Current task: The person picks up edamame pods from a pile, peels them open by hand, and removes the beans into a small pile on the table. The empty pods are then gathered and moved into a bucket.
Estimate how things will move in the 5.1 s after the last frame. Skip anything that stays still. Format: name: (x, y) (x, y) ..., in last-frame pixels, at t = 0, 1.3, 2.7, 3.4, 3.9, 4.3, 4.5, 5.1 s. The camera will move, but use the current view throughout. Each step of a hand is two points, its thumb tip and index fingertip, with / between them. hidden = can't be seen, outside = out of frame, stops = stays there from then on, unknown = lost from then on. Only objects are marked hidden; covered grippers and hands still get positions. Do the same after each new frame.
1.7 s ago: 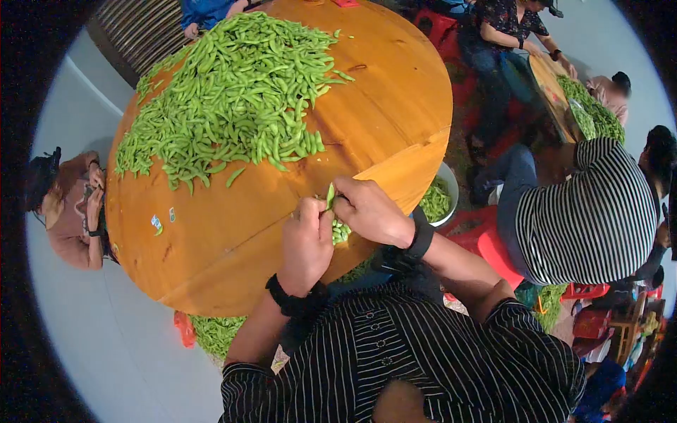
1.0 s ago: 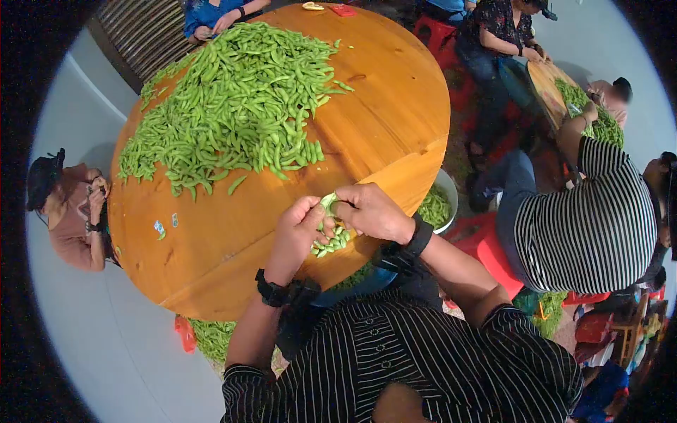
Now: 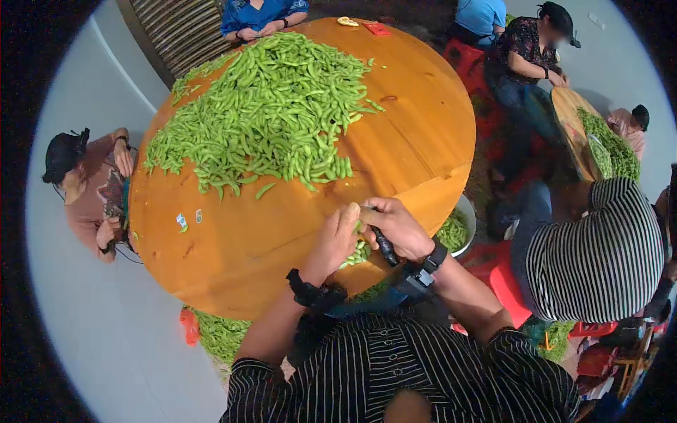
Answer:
small black-handled knife: (382, 241) (385, 233) (392, 208) (360, 217) (362, 213) (362, 216) (369, 238) (375, 243)
green edamame pod: (361, 225) (357, 225) (341, 217) (338, 218) (341, 221) (343, 221) (342, 222) (347, 224)
left hand: (358, 207)/(363, 226) (364, 237)/(358, 237) (338, 216)/(342, 210) (337, 225)/(346, 207) (341, 225)/(344, 213) (346, 227)/(341, 220) (347, 229)/(342, 222) (344, 223)/(348, 225)
right hand: (358, 211)/(362, 222) (360, 218)/(362, 214) (375, 209)/(379, 205) (347, 223)/(352, 219) (348, 222)/(348, 220) (350, 217)/(355, 211) (346, 220)/(350, 223) (351, 224)/(352, 226)

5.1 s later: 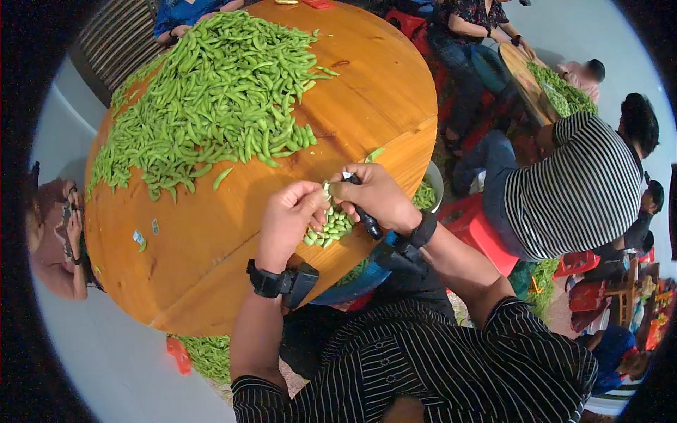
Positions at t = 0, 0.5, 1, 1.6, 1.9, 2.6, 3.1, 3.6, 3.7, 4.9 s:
small black-handled knife: (362, 207) (346, 179) hidden hidden hidden (340, 178) (344, 182) (334, 183) (336, 182) (344, 171)
green edamame pod: (327, 191) (324, 184) (365, 161) (379, 147) (386, 140) stops
green edamame pod: hidden hidden hidden hidden hidden (311, 174) (324, 186) (321, 190) (321, 189) (330, 176)
left hand: (321, 192)/(326, 194) (323, 190)/(320, 188) (325, 205)/(323, 198) (287, 172)/(288, 158) (264, 172)/(267, 161) (312, 185)/(312, 184) (319, 194)/(320, 192) (314, 198)/(314, 195) (314, 196)/(316, 193) (323, 183)/(325, 191)
right hand: (331, 190)/(331, 193) (335, 178)/(339, 177) (370, 149)/(370, 146) (369, 147)/(371, 142) (326, 169)/(325, 160) (336, 186)/(325, 180) (338, 186)/(333, 181) (335, 185)/(330, 177) (336, 186)/(330, 179) (343, 173)/(338, 174)

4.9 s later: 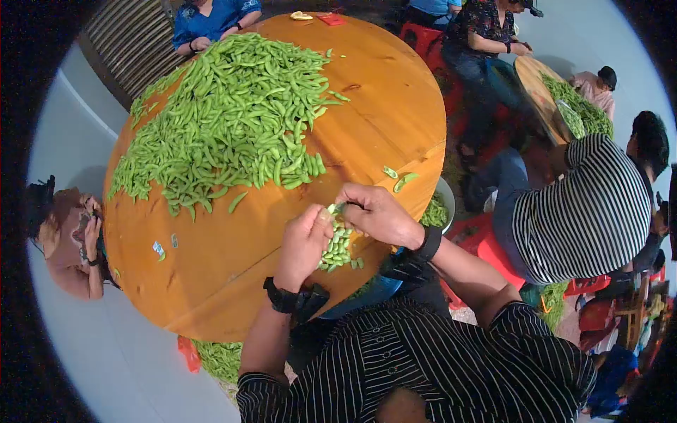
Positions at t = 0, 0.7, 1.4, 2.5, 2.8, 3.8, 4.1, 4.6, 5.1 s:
small black-handled knife: (347, 205) (360, 225) (360, 228) (358, 227) (359, 223) (345, 207) (345, 206) (346, 209) hidden
green edamame pod: (334, 209) (326, 217) (331, 230) (333, 213) (335, 205) (325, 214) (329, 214) (330, 215) hidden
left hand: (328, 215)/(330, 222) (320, 213)/(329, 224) (326, 215)/(329, 220) (326, 221)/(325, 226) (324, 211)/(326, 215) (317, 202)/(320, 211) (320, 206)/(326, 213) (324, 209)/(329, 203) (319, 212)/(318, 198)
right hand: (345, 208)/(341, 208) (331, 212)/(335, 217) (333, 219)/(338, 224) (336, 216)/(332, 207) (338, 211)/(334, 200) (333, 215)/(333, 207) (336, 213)/(335, 207) (346, 211)/(347, 204) (396, 178)/(402, 176)

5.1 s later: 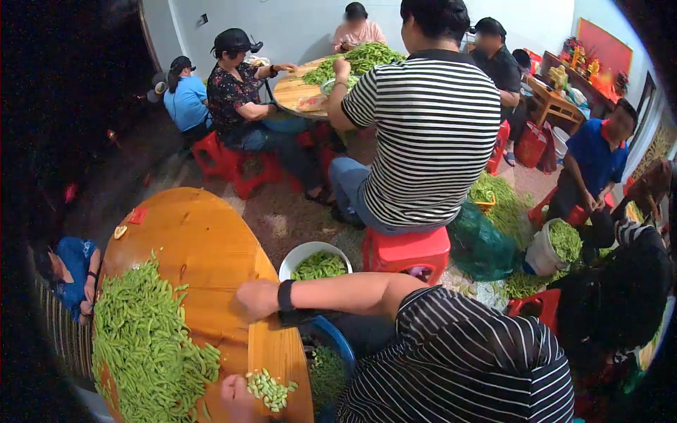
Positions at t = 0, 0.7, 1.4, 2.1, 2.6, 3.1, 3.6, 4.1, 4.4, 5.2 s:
small black-handled knife: hidden hidden hidden (243, 372) (257, 371) (240, 365) (238, 364) hidden hidden (247, 366)
green edamame pod: hidden hidden hidden hidden (224, 375) (228, 375) (231, 373) (239, 379) (241, 382) (244, 381)
left hand: (237, 383)/(230, 373) (223, 376)/(207, 372) (230, 381)/(220, 373) (230, 381)/(223, 382) (239, 379)/(231, 377) (243, 377)/(239, 378) (244, 380)/(239, 381) (254, 379)/(244, 385) (252, 385)/(247, 383) (248, 382)/(249, 379)
right hand: (249, 316)/(253, 308) (240, 350)/(234, 341) (248, 364)/(245, 360) (244, 374)/(239, 375) (234, 374)/(239, 377) (240, 374)/(239, 374) (237, 368)/(233, 366) (248, 376)/(252, 380) (251, 380)/(256, 383) (242, 372)/(244, 370)

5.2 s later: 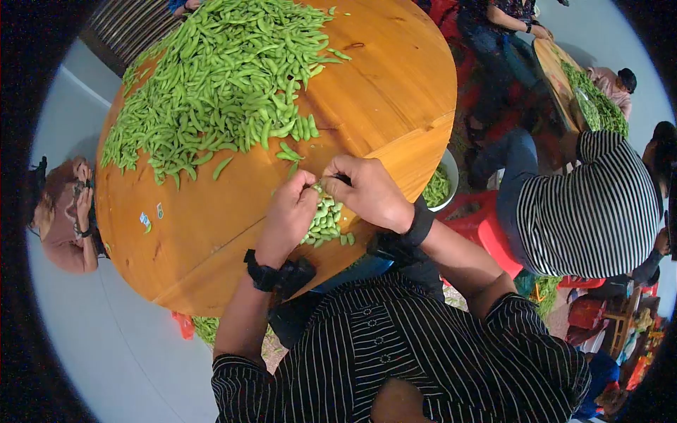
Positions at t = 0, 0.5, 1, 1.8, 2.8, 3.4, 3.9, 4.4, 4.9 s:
small black-handled knife: (342, 180) (347, 184) (389, 150) (338, 168) (346, 179) (344, 179) (348, 179) (352, 176) (354, 178)
green edamame pod: (318, 189) (323, 190) (367, 161) (404, 146) stops
green edamame pod: (293, 169) (293, 169) (293, 169) (297, 157) (327, 181) (325, 181) (319, 183) (324, 178) (327, 179)
left hand: (312, 191)/(315, 189) (314, 192)/(322, 189) (318, 196)/(326, 193) (292, 163)/(291, 164) (314, 184)/(313, 186) (322, 186)/(315, 184) (310, 174)/(317, 185) (315, 172)/(317, 178) (317, 176)/(317, 180)
right hand: (330, 180)/(332, 179) (336, 185)/(338, 183) (382, 153)/(381, 150) (332, 171)/(326, 162) (335, 185)/(328, 182) (331, 187)/(326, 187) (330, 184)/(327, 184) stops

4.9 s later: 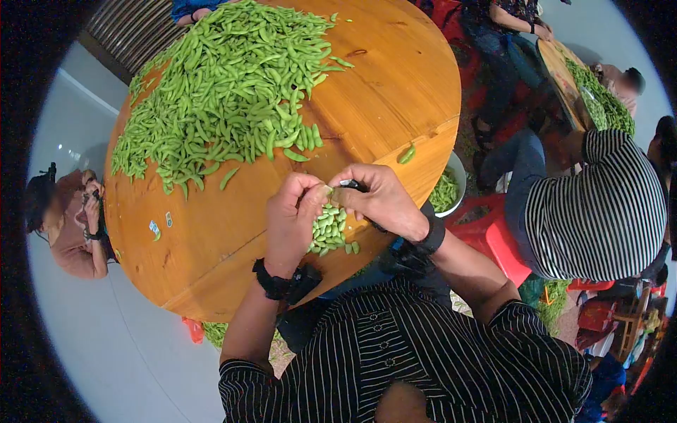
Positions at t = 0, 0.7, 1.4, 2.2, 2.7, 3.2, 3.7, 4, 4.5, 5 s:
small black-handled knife: (357, 188) (355, 184) (371, 172) hidden hidden hidden (349, 182) (345, 181) (337, 178) (343, 181)
green edamame pod: (329, 191) (327, 189) (312, 183) (326, 202) (320, 194) (367, 149) hidden hidden hidden hidden
green edamame pod: hidden hidden hidden (298, 183) (298, 183) (294, 185) (312, 180) (319, 185) (310, 184) (316, 187)
left hand: (320, 187)/(320, 191) (326, 194)/(322, 185) (307, 179)/(321, 184) (315, 197)/(321, 193) (319, 200)/(325, 201) (292, 190)/(289, 185) (314, 190)/(312, 186) (322, 194)/(320, 190) (313, 195)/(310, 190) (324, 194)/(316, 192)
right hand: (334, 194)/(331, 192) (338, 189)/(334, 189) (358, 178)/(356, 174) (328, 210)/(344, 202) (335, 210)/(342, 209) (373, 165)/(380, 154) (345, 185)/(339, 170) (334, 187)/(331, 179) (323, 181)/(317, 176) (329, 186)/(327, 185)

